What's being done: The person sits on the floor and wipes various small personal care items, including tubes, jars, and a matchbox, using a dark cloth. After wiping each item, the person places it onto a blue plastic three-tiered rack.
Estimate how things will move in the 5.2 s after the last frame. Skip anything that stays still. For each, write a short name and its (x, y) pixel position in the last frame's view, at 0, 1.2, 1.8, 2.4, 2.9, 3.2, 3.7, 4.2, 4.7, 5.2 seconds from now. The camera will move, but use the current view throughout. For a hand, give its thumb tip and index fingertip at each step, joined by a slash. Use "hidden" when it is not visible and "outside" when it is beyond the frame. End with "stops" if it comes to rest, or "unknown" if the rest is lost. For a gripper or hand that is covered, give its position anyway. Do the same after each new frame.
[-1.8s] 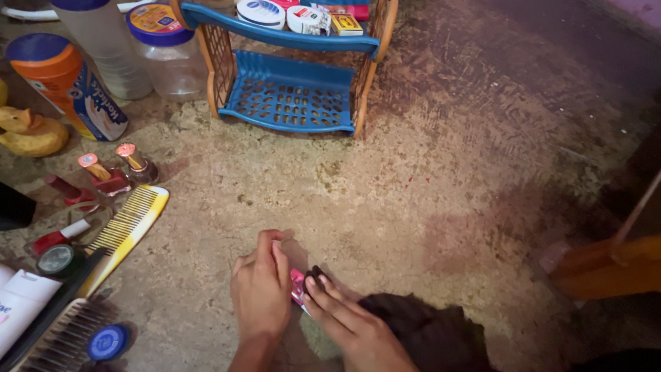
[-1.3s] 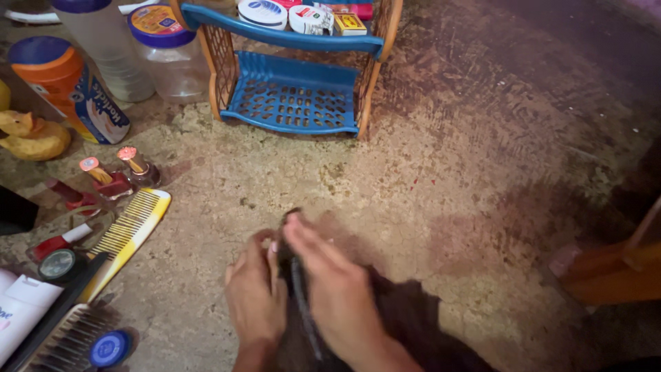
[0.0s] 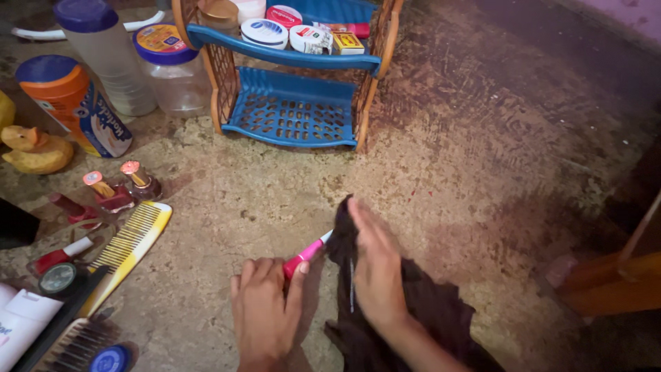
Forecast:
pink and white cream tube: (307, 253) (289, 241) (272, 229) (274, 217) (276, 207) (321, 174) (321, 134) (343, 17) outside (341, 10)
dark brown cloth: (413, 308) (420, 313) (422, 316) (409, 307) (352, 290) stops
left hand: (302, 267)/(288, 271) (268, 257)/(272, 256) (280, 234)/(275, 217) (317, 282)/(322, 261) (282, 212)/(276, 190) (303, 185)/(296, 168) (262, 221)/(271, 187) (268, 101)/(278, 48) (269, 103)/(278, 68) (274, 93)/(277, 61)
right hand: (365, 240)/(355, 208) (348, 256)/(355, 219) (346, 260)/(340, 240) (330, 247)/(324, 246) (337, 221)/(339, 195) (311, 191)/(302, 164) (360, 127)/(353, 104) (403, 6)/(386, 8) (362, 8)/(355, 8) outside/(295, 0)

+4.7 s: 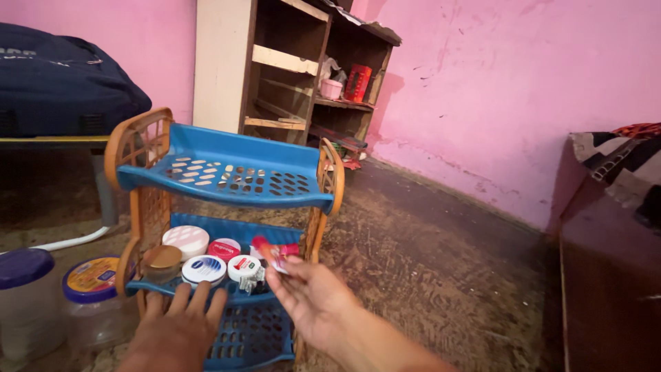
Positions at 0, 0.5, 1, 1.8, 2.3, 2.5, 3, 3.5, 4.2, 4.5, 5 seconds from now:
left hand: (199, 335)/(212, 296) (204, 330)/(212, 294) outside/(182, 327) outside outside outside outside outside outside outside outside
right hand: (285, 262)/(280, 258) (238, 234)/(233, 230) outside outside outside outside outside outside outside outside outside

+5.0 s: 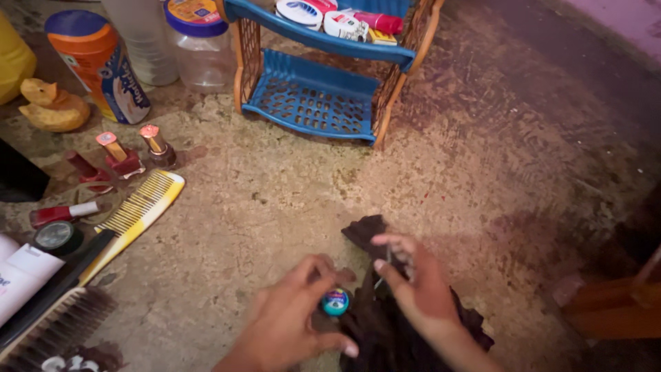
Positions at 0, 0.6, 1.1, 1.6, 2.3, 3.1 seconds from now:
dark brown cloth: (390, 310) (409, 297) (404, 299) (403, 302) (404, 304) (419, 307)
small blue and teal balm jar: (335, 302) (318, 294) (303, 287) hidden hidden hidden
left hand: (344, 346)/(343, 282) (323, 294)/(318, 264) (298, 291)/(297, 252) (301, 293)/(292, 252) (298, 282)/(288, 242) (283, 293)/(285, 239)
right hand: (378, 267)/(378, 243) (328, 287)/(328, 262) (316, 311)/(319, 288) (317, 300)/(311, 284) (320, 281)/(313, 264) (309, 293)/(302, 251)

